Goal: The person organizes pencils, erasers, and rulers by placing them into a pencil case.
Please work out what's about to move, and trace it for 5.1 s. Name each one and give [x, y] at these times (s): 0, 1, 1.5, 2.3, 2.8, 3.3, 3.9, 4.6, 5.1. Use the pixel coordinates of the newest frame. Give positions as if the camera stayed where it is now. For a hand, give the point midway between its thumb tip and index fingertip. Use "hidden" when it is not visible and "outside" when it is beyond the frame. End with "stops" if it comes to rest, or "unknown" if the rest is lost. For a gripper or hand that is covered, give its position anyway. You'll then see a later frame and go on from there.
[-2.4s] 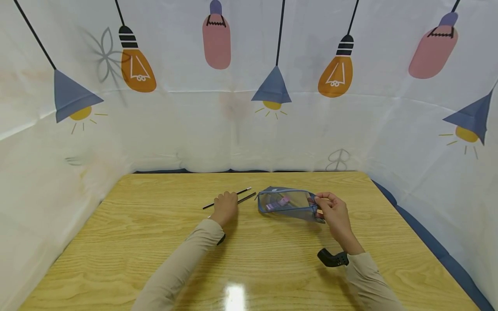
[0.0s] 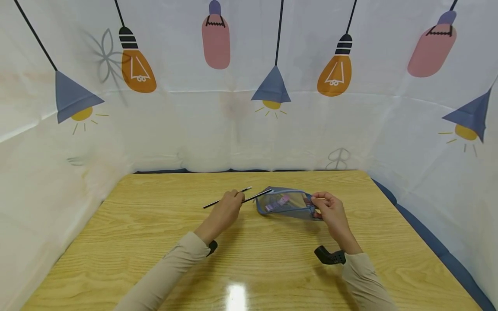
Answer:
black pencil with white tip: [249, 200] [265, 201] [268, 201] [265, 201] [263, 204] [270, 209] [274, 211] [281, 206] [283, 206]
left hand: [243, 205] [257, 206] [262, 207] [264, 206] [265, 208] [268, 211] [270, 212] [278, 207] [283, 206]

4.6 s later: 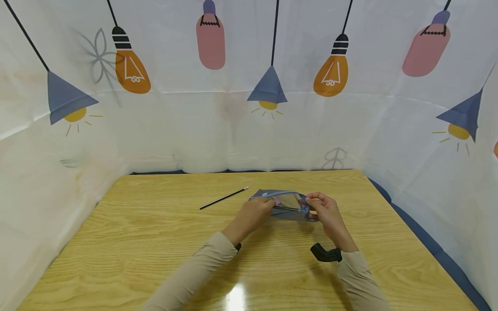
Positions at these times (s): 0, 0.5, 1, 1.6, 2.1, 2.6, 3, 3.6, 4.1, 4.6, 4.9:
black pencil with white tip: [278, 206] [280, 206] [281, 207] [283, 206] [284, 206] [284, 208] [285, 208] stops

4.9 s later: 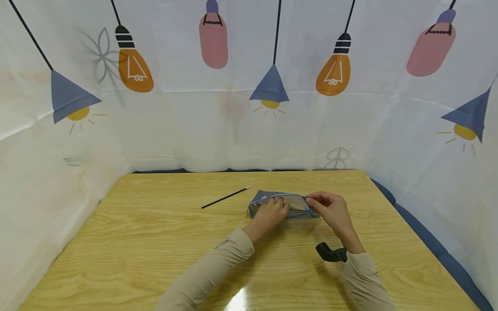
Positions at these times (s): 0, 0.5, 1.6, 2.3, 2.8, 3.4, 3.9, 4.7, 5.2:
left hand: [285, 209] [284, 210] [281, 207] [272, 210] [263, 211] [253, 209] [245, 206] [231, 200] [229, 198]

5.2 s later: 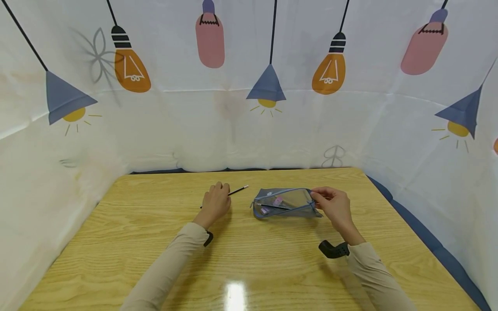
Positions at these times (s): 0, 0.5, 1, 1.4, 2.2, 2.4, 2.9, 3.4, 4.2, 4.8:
left hand: [227, 197] [224, 200] [222, 202] [222, 202] [224, 202] [224, 203] [225, 203] [226, 204] [220, 203] [213, 203]
right hand: [314, 194] [315, 195] [314, 197] [315, 197] [314, 198] [314, 198] [314, 199] [313, 199] [310, 199] [303, 200]

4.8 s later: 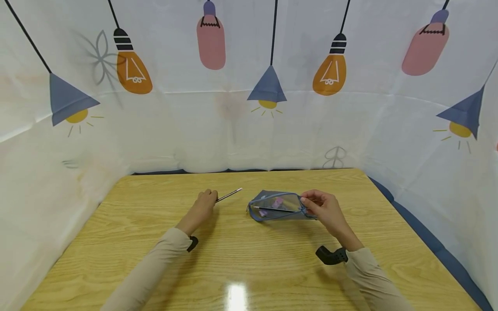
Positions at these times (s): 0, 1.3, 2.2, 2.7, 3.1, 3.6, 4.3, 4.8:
blue mesh pencil case: [280, 206] [275, 209] [273, 206] [271, 205] stops
black pencil with white tip: [219, 200] [234, 197] [240, 192] [240, 189] [240, 190] [246, 195] [251, 208] [253, 214]
left hand: [214, 204] [229, 202] [235, 198] [237, 195] [240, 195] [245, 201] [252, 213] [253, 219]
right hand: [303, 201] [302, 197] [300, 194] [297, 194] [296, 194] stops

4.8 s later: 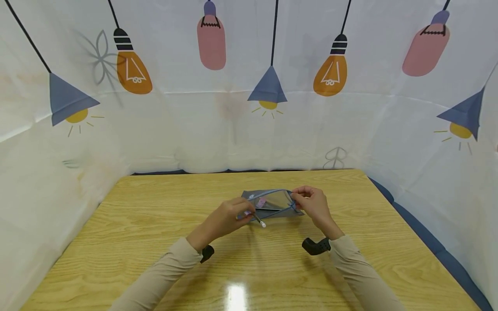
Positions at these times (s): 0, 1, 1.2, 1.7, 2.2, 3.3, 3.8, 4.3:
black pencil with white tip: [254, 215] [268, 210] [268, 210] [265, 209] [264, 210] [266, 211] stops
left hand: [254, 219] [265, 211] [264, 210] [264, 208] [263, 207] [261, 210] stops
right hand: [293, 196] [292, 202] [292, 202] [290, 204] stops

